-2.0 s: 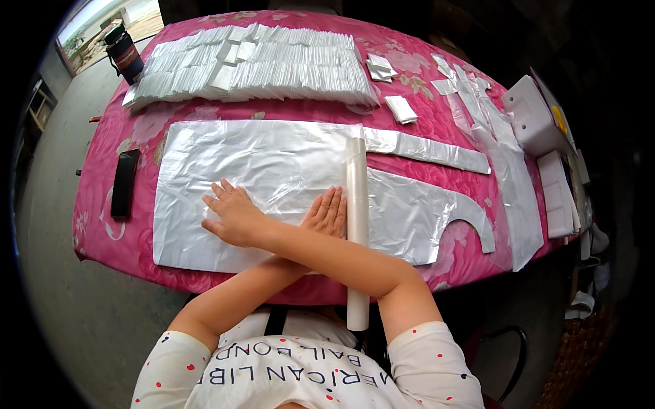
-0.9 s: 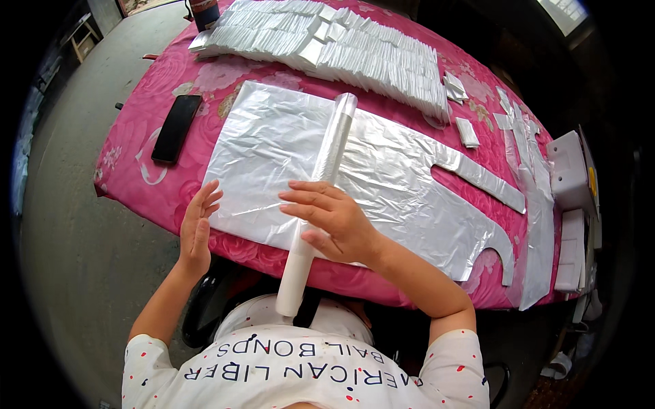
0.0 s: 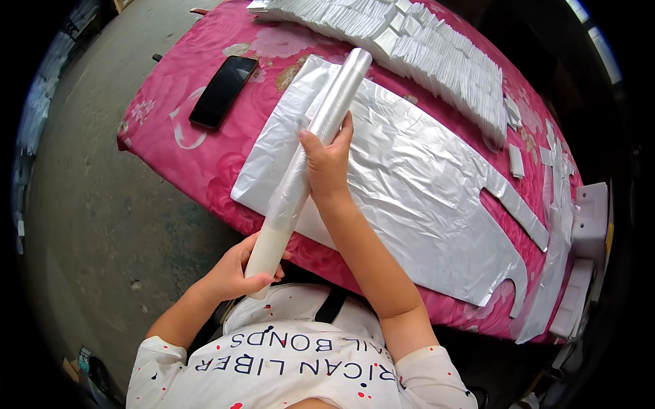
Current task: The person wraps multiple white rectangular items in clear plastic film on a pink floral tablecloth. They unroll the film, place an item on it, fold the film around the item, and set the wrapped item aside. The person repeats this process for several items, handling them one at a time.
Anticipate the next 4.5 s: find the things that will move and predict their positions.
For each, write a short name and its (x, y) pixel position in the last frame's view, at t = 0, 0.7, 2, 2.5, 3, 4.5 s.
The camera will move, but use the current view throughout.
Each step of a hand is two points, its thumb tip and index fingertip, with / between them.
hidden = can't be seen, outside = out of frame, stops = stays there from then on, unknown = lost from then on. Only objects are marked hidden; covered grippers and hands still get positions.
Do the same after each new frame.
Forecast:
white plastic tube: (304, 169) (393, 183) (324, 249) (311, 265) (357, 288) (472, 228)
thin translucent plastic bag: (320, 133) (420, 160) (364, 223) (386, 226) (421, 213) (404, 218)
left hand: (275, 281)/(280, 233) (334, 292)/(336, 255) (291, 285)/(297, 293) (282, 297)/(286, 294) (284, 291)/(298, 262) (360, 302)/(393, 261)
right hand: (304, 131)/(335, 111) (411, 153)/(410, 132) (441, 173)/(432, 171) (459, 184)/(456, 186) (485, 182)/(481, 182) (468, 258)/(484, 234)

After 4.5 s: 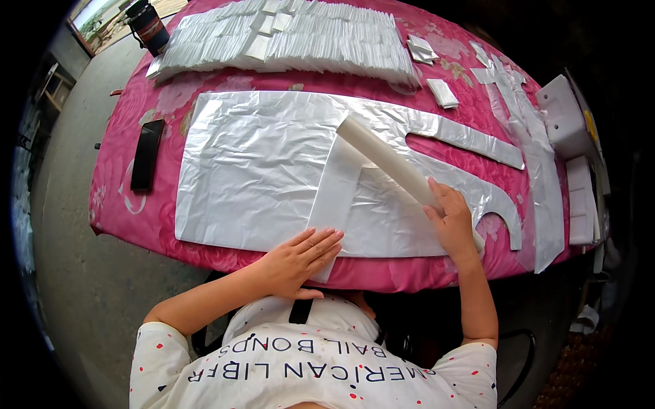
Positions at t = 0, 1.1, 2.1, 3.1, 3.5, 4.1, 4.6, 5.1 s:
white plastic tube: (411, 180) (353, 133) stops
thin translucent plastic bag: (334, 199) (333, 219) (336, 182) (337, 189) (347, 193) (351, 191) (305, 228) (343, 199)
left hand: (324, 295)/(339, 245) (314, 278)/(334, 265) (334, 235)/(333, 192) (325, 198)/(312, 166) (350, 212)/(346, 165) (358, 222)/(337, 167) (271, 286)/(280, 289) (284, 281)/(286, 268)
right hand: (425, 211)/(429, 180) (346, 250)/(328, 230) (346, 212)/(339, 185) (352, 199)/(353, 208) (353, 196)/(354, 206) (365, 211)/(375, 200) (271, 256)/(272, 218) (357, 196)/(359, 194)

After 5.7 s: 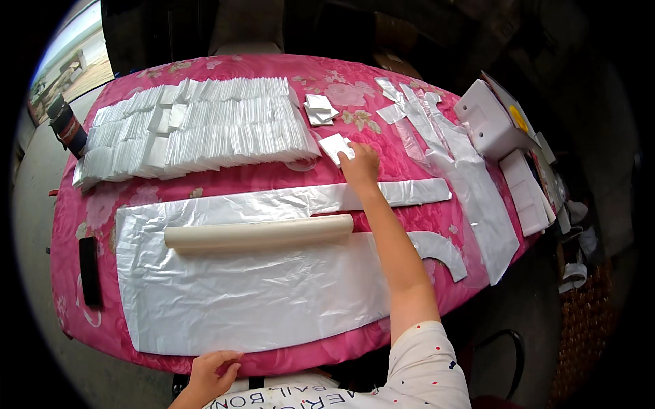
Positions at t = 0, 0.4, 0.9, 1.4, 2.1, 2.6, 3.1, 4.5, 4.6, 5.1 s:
white plastic tube: (260, 233) (258, 246) (291, 295) (313, 297) (315, 303) (317, 294) (317, 297) (320, 296) stops
thin translucent plastic bag: (268, 268) (268, 268) (268, 268) (277, 262) (256, 274) (224, 270) (220, 271) (224, 261) (222, 261) (216, 267)
left hand: (238, 366)/(239, 356) (237, 346)/(243, 336) (311, 326)/(300, 281) (332, 330)/(331, 294) (215, 300)/(216, 303) (143, 287)/(146, 278) (300, 298)/(294, 266) (303, 293)/(296, 263) stops
right hand: (340, 154)/(350, 145) (320, 268)/(321, 239) (348, 297)/(347, 269) (435, 250)/(438, 246) (318, 361)/(329, 337) (325, 366)/(341, 353) (324, 370)/(339, 358) (170, 288)/(163, 264) (168, 293)/(161, 267) (314, 311)/(306, 284)

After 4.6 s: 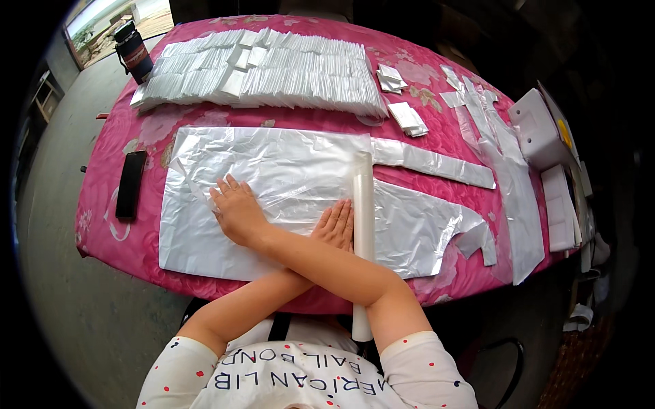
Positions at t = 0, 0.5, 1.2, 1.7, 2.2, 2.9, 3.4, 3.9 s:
white plastic tube: (363, 245) (365, 245) (262, 232) (199, 227) (207, 231) (249, 254) (248, 277) (247, 275)
thin translucent plastic bag: (271, 199) (262, 205) (220, 210) (196, 187) (201, 192) (259, 220) (261, 240) (262, 240)
left hand: (348, 239)/(349, 209) (351, 242)/(348, 205) (169, 266)/(174, 236) (201, 306)/(180, 282) (183, 319)/(223, 296) (231, 285)/(247, 283) (235, 316)/(250, 304) (231, 318)/(251, 312)
right hand: (214, 214)/(213, 189) (359, 254)/(358, 224) (262, 260)/(245, 231) (168, 225)/(161, 199) (188, 193)/(193, 177) (242, 226)/(252, 212) (322, 173)/(318, 171) (294, 187)/(297, 194)

